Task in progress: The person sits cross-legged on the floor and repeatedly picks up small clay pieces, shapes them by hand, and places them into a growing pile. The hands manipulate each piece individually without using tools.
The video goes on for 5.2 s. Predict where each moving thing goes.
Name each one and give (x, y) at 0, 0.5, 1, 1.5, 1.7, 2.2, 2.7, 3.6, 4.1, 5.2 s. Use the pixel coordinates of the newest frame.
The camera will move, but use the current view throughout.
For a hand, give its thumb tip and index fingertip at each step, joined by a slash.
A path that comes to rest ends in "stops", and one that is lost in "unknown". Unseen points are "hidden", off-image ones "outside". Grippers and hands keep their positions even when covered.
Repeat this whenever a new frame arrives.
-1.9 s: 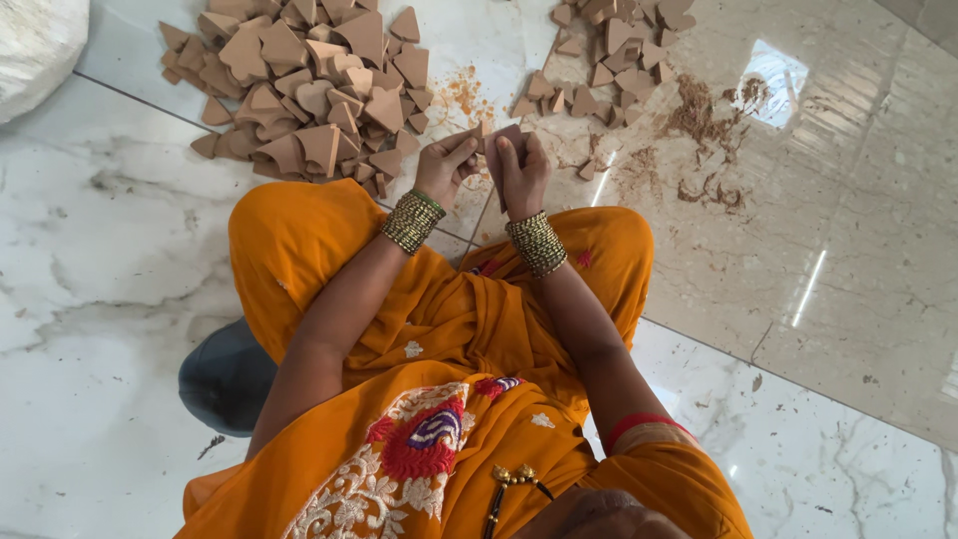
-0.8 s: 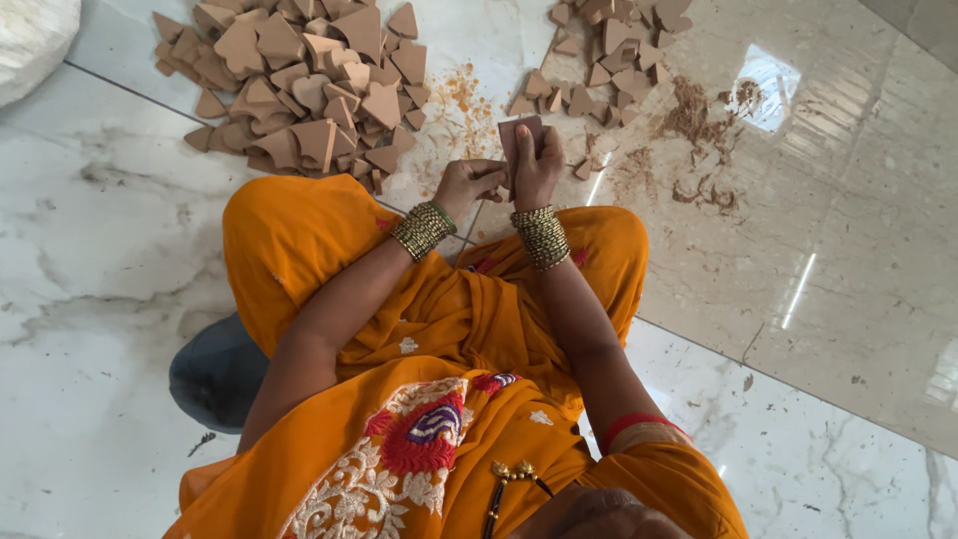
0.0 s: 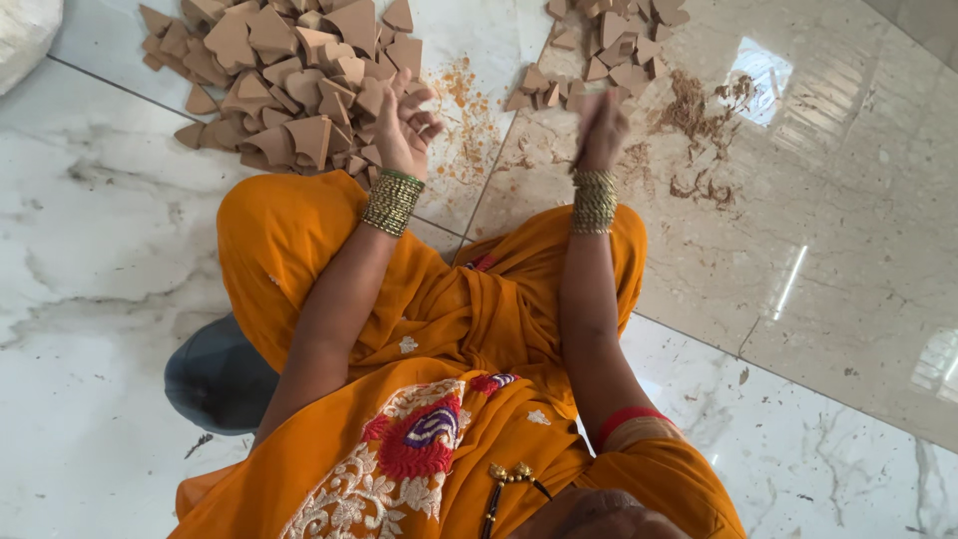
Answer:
dark brown sandpaper sheet: (588, 123) (516, 133) (509, 139) (481, 154) (470, 165) (512, 163) (469, 184) (476, 177) stops
small triangular clay piece: (516, 99) (517, 103) (518, 106) (466, 119) (458, 128) (446, 148) (445, 151) (459, 157) stops
left hand: (385, 86)/(405, 64) (449, 109)/(462, 100) (461, 116)/(476, 107) (475, 108)/(482, 94) (479, 105)/(482, 84) (446, 110)/(451, 149) (435, 104)/(454, 137) (456, 127)/(475, 112) (449, 127)/(469, 108) (452, 123)/(473, 103)
right hand: (616, 65)/(592, 98) (520, 111)/(520, 58) (502, 103)/(510, 83) (460, 111)/(447, 100) (453, 121)/(444, 121) (513, 103)/(499, 113) (456, 140)/(458, 144) (474, 130)/(474, 139) stops

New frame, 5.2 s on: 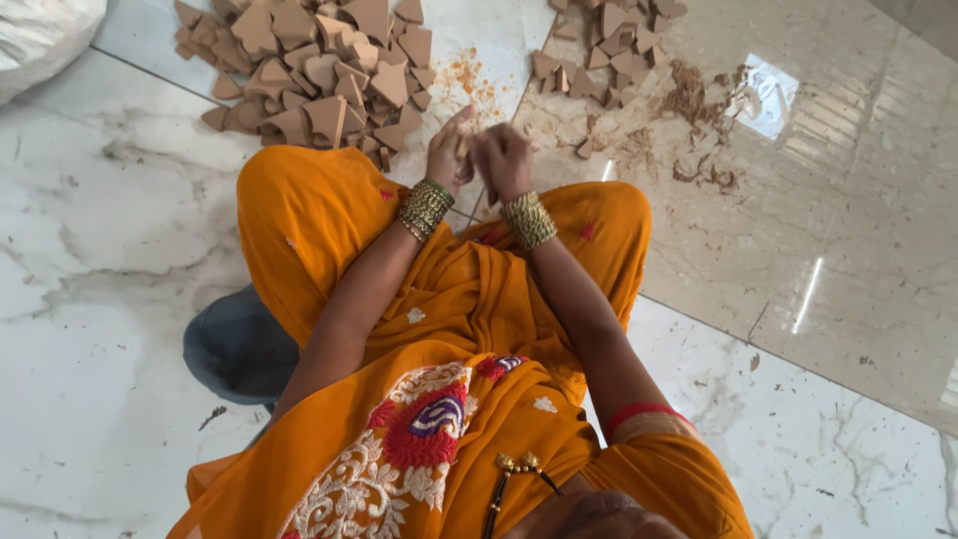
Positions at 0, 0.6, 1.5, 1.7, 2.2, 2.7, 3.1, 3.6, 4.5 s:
dark brown sandpaper sheet: (485, 168) (488, 157) (503, 159) (509, 151) (511, 156) (505, 153) (521, 146) stops
small triangular clay piece: (464, 147) (470, 143) (471, 126) (470, 128) (482, 137) (457, 132) (465, 142) (472, 136) (489, 138)
left hand: (460, 112)/(480, 95) (466, 115)/(485, 97) (476, 110)/(490, 124) (486, 126)/(490, 119) (491, 124)/(485, 129) (465, 114)/(476, 125) (479, 143)/(482, 127) (493, 137)/(491, 116) (495, 159)/(491, 120)
right hand: (476, 118)/(481, 123) (483, 116)/(486, 120) (499, 116)/(503, 122) (508, 108)/(513, 117) (504, 108)/(506, 116) (503, 103)/(501, 112) (523, 91)/(530, 108) (514, 94)/(520, 106) (518, 104)/(520, 120)

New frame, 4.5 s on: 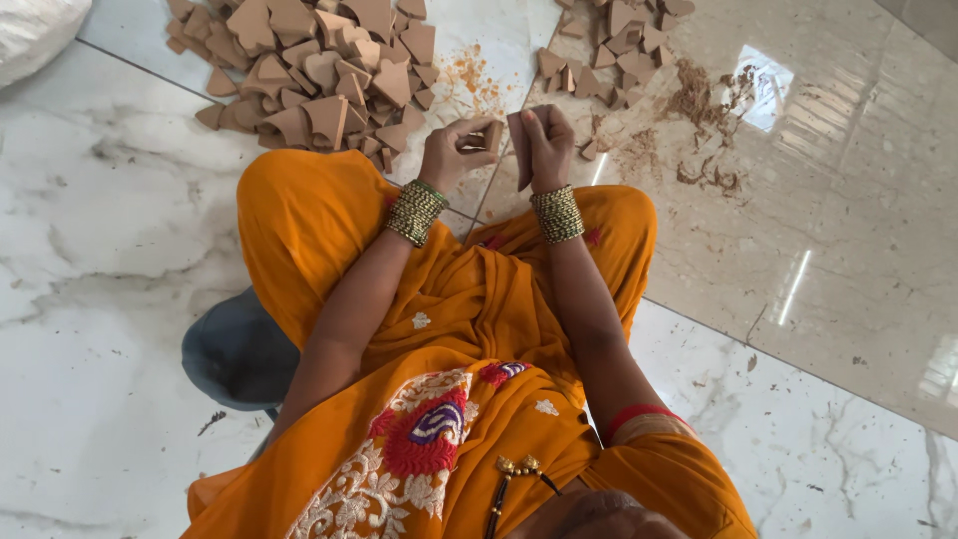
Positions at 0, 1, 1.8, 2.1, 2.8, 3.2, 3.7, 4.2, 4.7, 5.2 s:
dark brown sandpaper sheet: (519, 148) (514, 163) (518, 158) (517, 154) (513, 156) (508, 159) (513, 150) (508, 163) (504, 155) (499, 156)
small triangular clay piece: (491, 136) (502, 140) (495, 135) (496, 132) (491, 138) (487, 132) (493, 138) (494, 135) (483, 114) (478, 128)
left hand: (497, 157)/(493, 118) (503, 159)/(504, 122) (500, 156)/(500, 120) (500, 152)/(500, 115) (500, 158)/(500, 122) (495, 148)/(492, 114) (500, 156)/(497, 122) (503, 152)/(499, 116) (486, 123)/(486, 99) (489, 142)/(485, 107)
right hand: (523, 103)/(523, 120) (504, 123)/(507, 121) (514, 106)/(519, 128) (525, 104)/(525, 123) (508, 111)/(514, 129) (501, 110)/(508, 127) (511, 102)/(515, 123) (508, 107)/(512, 123) (513, 104)/(514, 129) (503, 109)/(500, 126)

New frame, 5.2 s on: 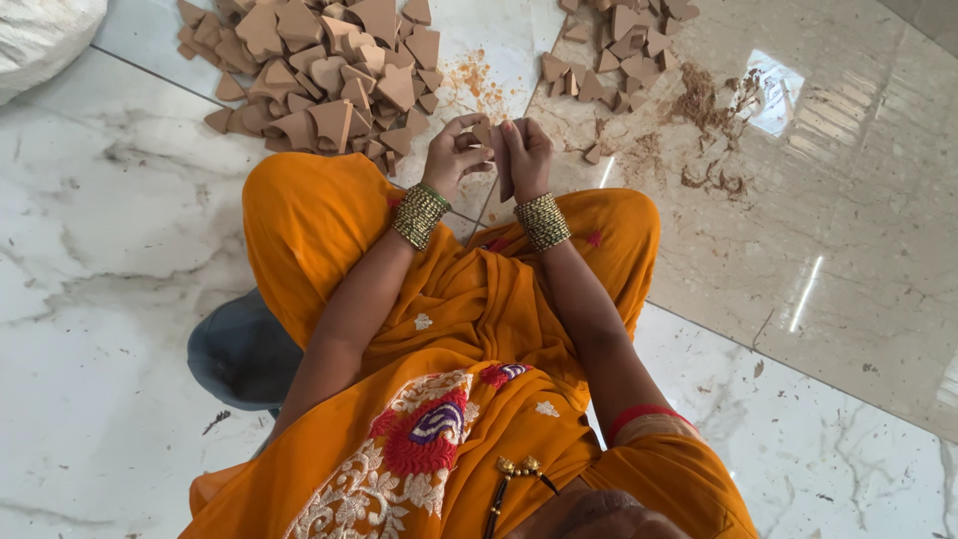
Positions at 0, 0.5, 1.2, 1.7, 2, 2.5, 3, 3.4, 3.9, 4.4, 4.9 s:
dark brown sandpaper sheet: (503, 160) (503, 158) (504, 158) (531, 147) (518, 152) (535, 127) (528, 136) (519, 139) (491, 161) (506, 146) (484, 154)
small clay piece: hidden hidden hidden hidden hidden hidden hidden (533, 107) (475, 131) (470, 132) (472, 139)
left hand: (493, 146)/(489, 112) (487, 136)/(487, 115) (497, 143)/(501, 129) (398, 86)/(402, 69) (456, 112)/(467, 104) (462, 128)/(476, 126) (472, 133)/(488, 132) (473, 128)/(488, 127) (483, 117)/(480, 141) (482, 109)/(478, 149) (481, 113)/(485, 145)
right hand: (506, 113)/(504, 130) (506, 108)/(514, 133) (510, 106)/(517, 131) (545, 90)/(551, 122) (517, 102)/(520, 122) (540, 89)/(576, 46) (537, 102)/(543, 89) (514, 93)/(528, 91) (467, 124)/(479, 124) (492, 99)/(493, 129) (483, 93)/(482, 126)

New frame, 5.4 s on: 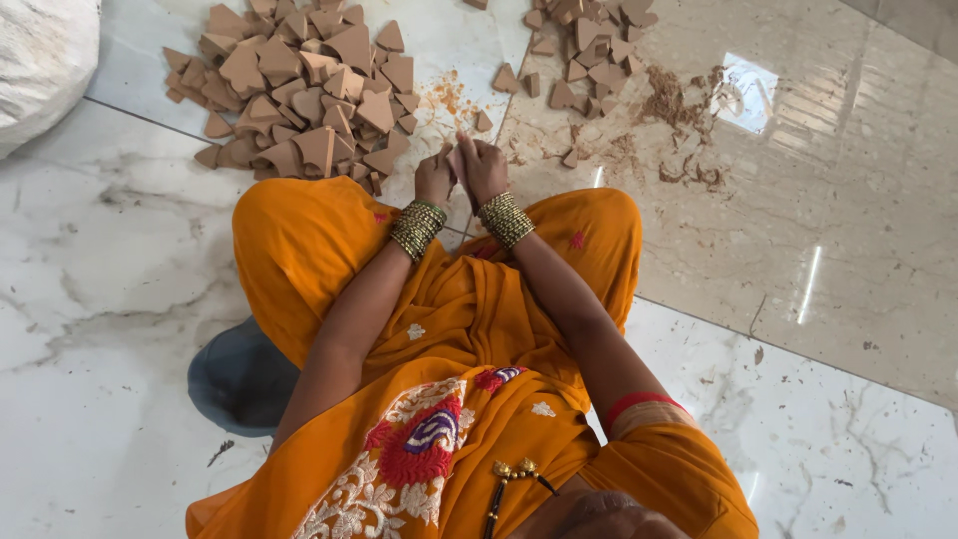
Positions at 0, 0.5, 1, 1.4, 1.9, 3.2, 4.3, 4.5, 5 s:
dark brown sandpaper sheet: (461, 168) (464, 162) (478, 156) (450, 171) (461, 171) (472, 159) (464, 167) (481, 156) (448, 179)
left hand: (452, 130)/(462, 167) (452, 128)/(463, 165) (464, 135)/(470, 169) (434, 121)/(447, 148) (446, 123)/(462, 167) (456, 129)/(464, 160) (451, 127)/(461, 170) (462, 133)/(466, 180) (437, 115)/(447, 152)
right hand: (456, 116)/(457, 147) (457, 110)/(459, 146) (478, 101)/(472, 138) (437, 130)/(435, 135) (454, 120)/(462, 145) (476, 107)/(484, 136) (465, 116)/(467, 143) (474, 106)/(468, 121) (441, 144)/(442, 141)

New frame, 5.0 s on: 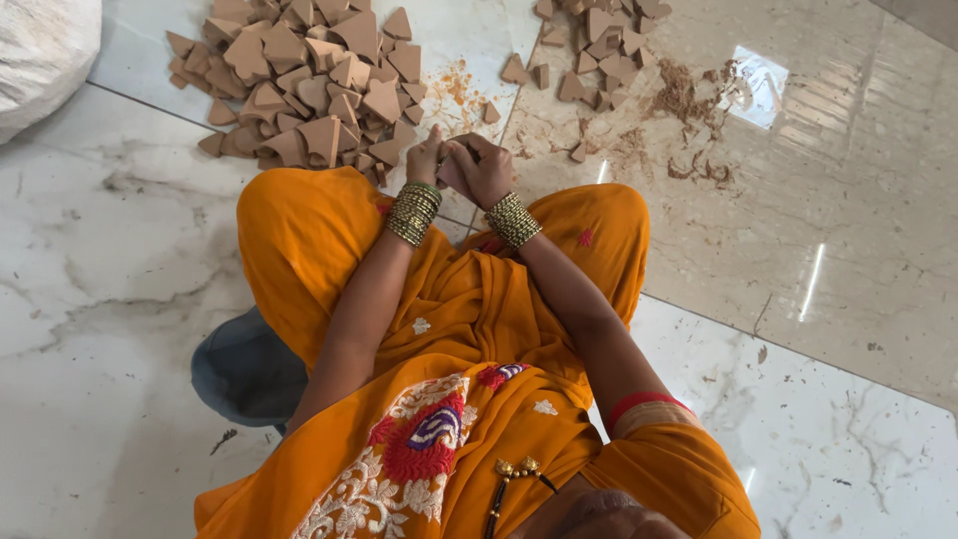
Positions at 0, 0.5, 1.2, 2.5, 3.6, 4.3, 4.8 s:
dark brown sandpaper sheet: (454, 171) (461, 169) (470, 173) (509, 146) (506, 108) (499, 167) (496, 153)
triangular clay wedge: (513, 70) (513, 70) (513, 70) (513, 70) (517, 75) (474, 148) (469, 156)
left hand: (443, 105)/(453, 143) (434, 113)/(456, 124) (441, 106)/(447, 82) (350, 95)/(376, 97) (462, 129)/(466, 123) (491, 144)/(483, 136) (490, 156)/(483, 141)
right hand: (448, 135)/(448, 132) (454, 123)/(454, 135) (450, 127)/(443, 146) (521, 79)/(510, 118) (488, 85)/(518, 65) (470, 132)/(477, 145) (481, 123)/(488, 120)

